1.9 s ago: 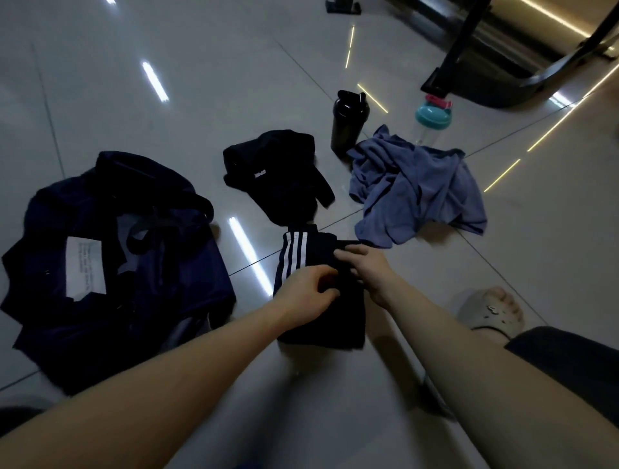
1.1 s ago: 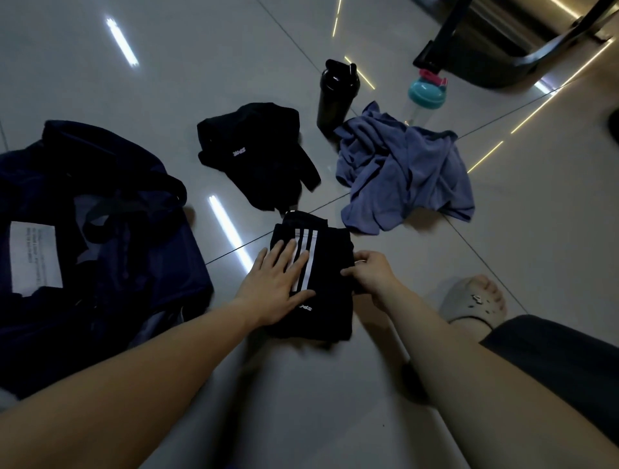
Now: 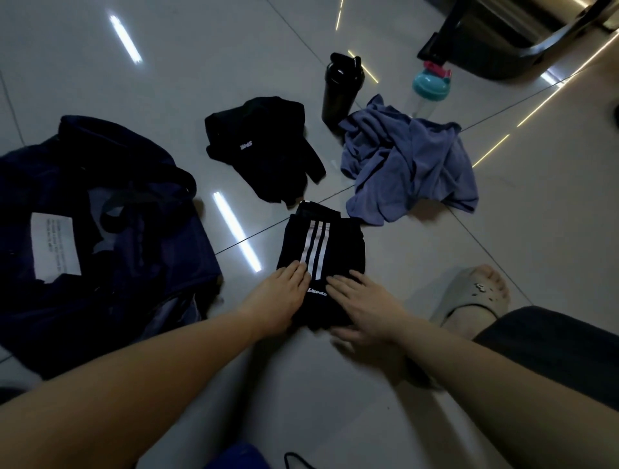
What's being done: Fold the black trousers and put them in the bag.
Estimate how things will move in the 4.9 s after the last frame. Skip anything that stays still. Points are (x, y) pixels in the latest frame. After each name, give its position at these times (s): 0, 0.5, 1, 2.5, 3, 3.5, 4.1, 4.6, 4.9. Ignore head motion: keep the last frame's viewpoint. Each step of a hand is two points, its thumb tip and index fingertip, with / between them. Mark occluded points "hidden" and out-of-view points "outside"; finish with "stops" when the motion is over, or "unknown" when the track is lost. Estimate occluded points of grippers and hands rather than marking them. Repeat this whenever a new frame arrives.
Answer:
black trousers with white stripes: (322, 265) (320, 265) (319, 259) (320, 279) (324, 296) (312, 240) (240, 192) (74, 186) (38, 204)
navy duffel bag: (102, 247) (102, 247) (102, 247) (102, 247) (102, 247) (102, 247) (102, 247) (102, 247) (106, 269)
left hand: (294, 306)/(308, 267) (294, 309)/(305, 277) (297, 250)/(294, 259) (316, 270)/(312, 247) (315, 290)/(304, 277) (303, 233)/(302, 224) (212, 153)/(228, 168) (15, 161)/(40, 188) outside
right hand: (331, 329)/(332, 287) (338, 301)/(330, 288) (346, 265)/(354, 269) (331, 271)/(325, 245) (340, 269)/(357, 253) (311, 211)/(296, 224) (245, 155)/(234, 154) (119, 129)/(123, 156) (97, 164)/(134, 182)

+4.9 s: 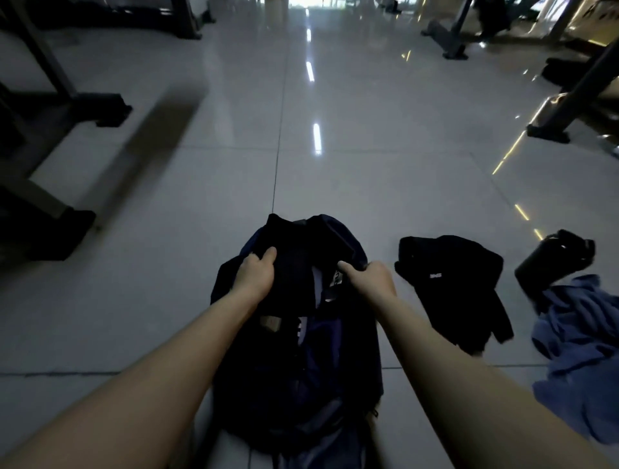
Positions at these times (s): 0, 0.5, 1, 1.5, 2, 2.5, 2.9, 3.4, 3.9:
black trousers with white stripes: (287, 271) (323, 277) (322, 271) (326, 262) (325, 267) (323, 273) (322, 267) (322, 266) (315, 266)
navy duffel bag: (300, 338) (303, 331) (304, 333) (304, 331) (303, 331) (305, 330) (305, 325) (304, 325) (301, 315)
left hand: (271, 245)/(265, 256) (310, 259)/(310, 255) (314, 271)/(307, 266) (326, 281)/(328, 279) (325, 281)/(331, 254) (336, 287)/(329, 263) (335, 290)/(335, 266) (333, 286)/(317, 259) (329, 287)/(317, 249)
right hand: (339, 259)/(351, 279) (353, 271)/(354, 277) (358, 271)/(358, 280) (358, 270)/(359, 277) (357, 264)/(357, 275) (367, 265)/(366, 274) (358, 259)/(356, 267) (356, 262)/(367, 250) (340, 231)/(339, 236)

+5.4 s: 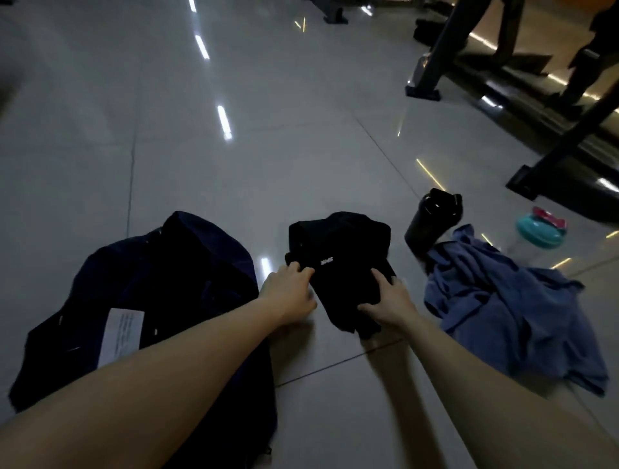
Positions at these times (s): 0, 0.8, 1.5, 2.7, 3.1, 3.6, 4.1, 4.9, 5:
black T-shirt: (342, 266) (375, 264) hidden hidden hidden hidden hidden outside hidden
left hand: (316, 299)/(312, 266) (347, 198)/(347, 214) unknown
right hand: (359, 306)/(372, 271) (426, 195)/(420, 212) unknown

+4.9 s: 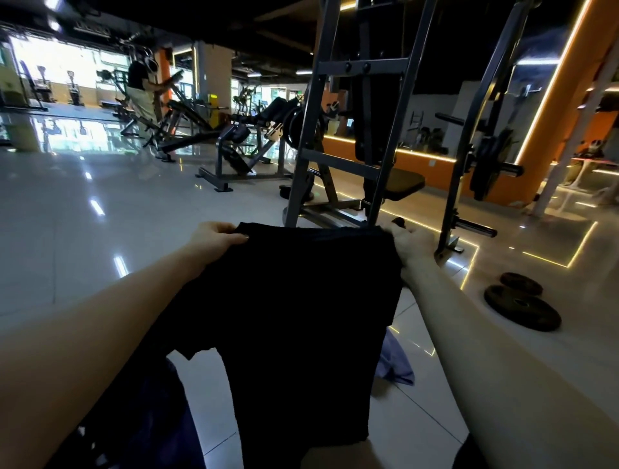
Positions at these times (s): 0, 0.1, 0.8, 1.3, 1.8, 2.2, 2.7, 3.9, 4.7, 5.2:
navy duffel bag: (140, 425) (140, 425) (140, 425) (140, 425) (140, 425) (140, 425) (140, 425) (106, 450) (90, 443) (90, 443)
black T-shirt: (300, 329) (306, 327) (291, 334) (306, 392) (287, 414) (281, 447) (289, 423) (295, 444) (292, 446) (291, 432)
left hand: (248, 236)/(248, 235) (237, 224)/(241, 228) (194, 175)/(195, 187) (161, 174)/(180, 173) (230, 270)/(221, 283) (240, 340)/(240, 342) (244, 330)/(242, 331) (144, 468)/(152, 396) (201, 410)/(179, 400) (162, 363)/(164, 364)
right hand: (380, 226)/(390, 231) (375, 233)/(388, 233) (410, 230)/(400, 212) (506, 182)/(465, 169) (378, 291)/(377, 285) (348, 343)/(349, 345) (343, 325)/(343, 325) (232, 443)/(232, 398) (250, 429)/(246, 402) (246, 411)/(247, 408)

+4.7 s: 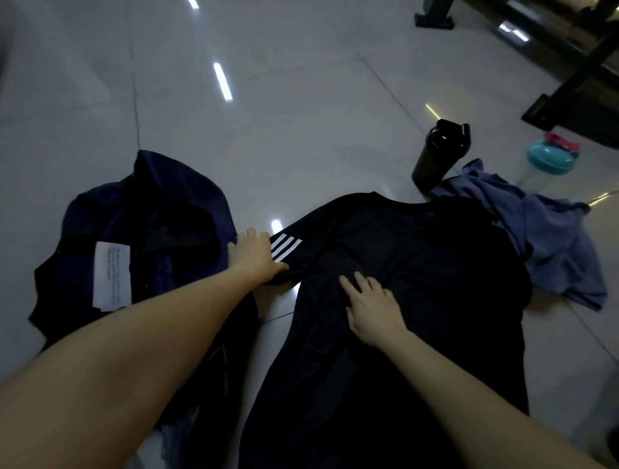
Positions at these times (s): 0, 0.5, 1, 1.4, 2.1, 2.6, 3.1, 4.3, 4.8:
black T-shirt: (397, 338) (397, 322) (386, 312) (370, 308) (375, 304) (374, 300) (387, 300) (396, 306) (384, 340)
left hand: (289, 264)/(265, 246) (245, 200)/(247, 201) (235, 172)/(245, 173) (295, 194)/(291, 182) (365, 212)/(348, 185) (369, 215)/(348, 185) (395, 219)/(383, 190) (422, 270)/(406, 231) (396, 312)/(384, 288)
right hand: (346, 304)/(344, 272) (342, 280)/(344, 277) (306, 244)/(319, 219) (416, 218)/(416, 209) (473, 201)/(491, 207) (502, 213)/(506, 218) (520, 205)/(539, 210) (587, 218)/(597, 208) (487, 398)/(521, 413)

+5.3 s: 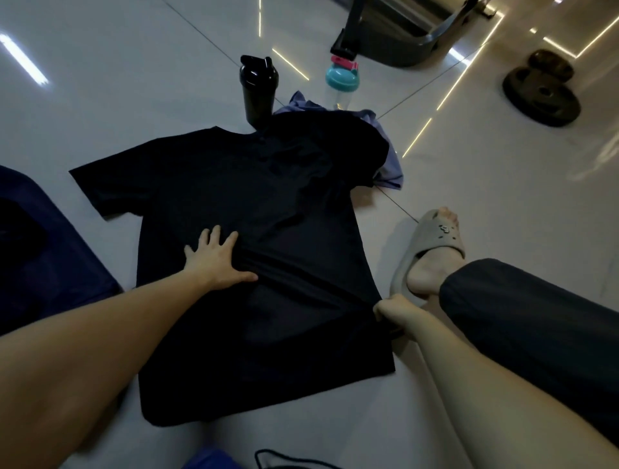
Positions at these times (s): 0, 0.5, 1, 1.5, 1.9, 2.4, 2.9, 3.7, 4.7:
black T-shirt: (259, 263) (259, 265) (257, 270) (260, 270) (259, 271) (260, 252) (254, 238) (253, 238) (270, 258)
left hand: (259, 275)/(233, 229) (245, 349)/(242, 285) (158, 425)/(178, 382) (172, 369)/(158, 369) (169, 334)/(158, 333) (108, 190)/(85, 183) (66, 157)/(68, 160) (205, 159)/(209, 153) (198, 307)/(180, 303)
right hand: (384, 318)/(384, 313) (385, 360)/(396, 369) (298, 340)/(302, 331) (293, 339)/(299, 333) (263, 312)/(262, 311) (204, 215)/(193, 191) (193, 203)/(197, 184) (226, 123)/(195, 143) (252, 169)/(263, 154)

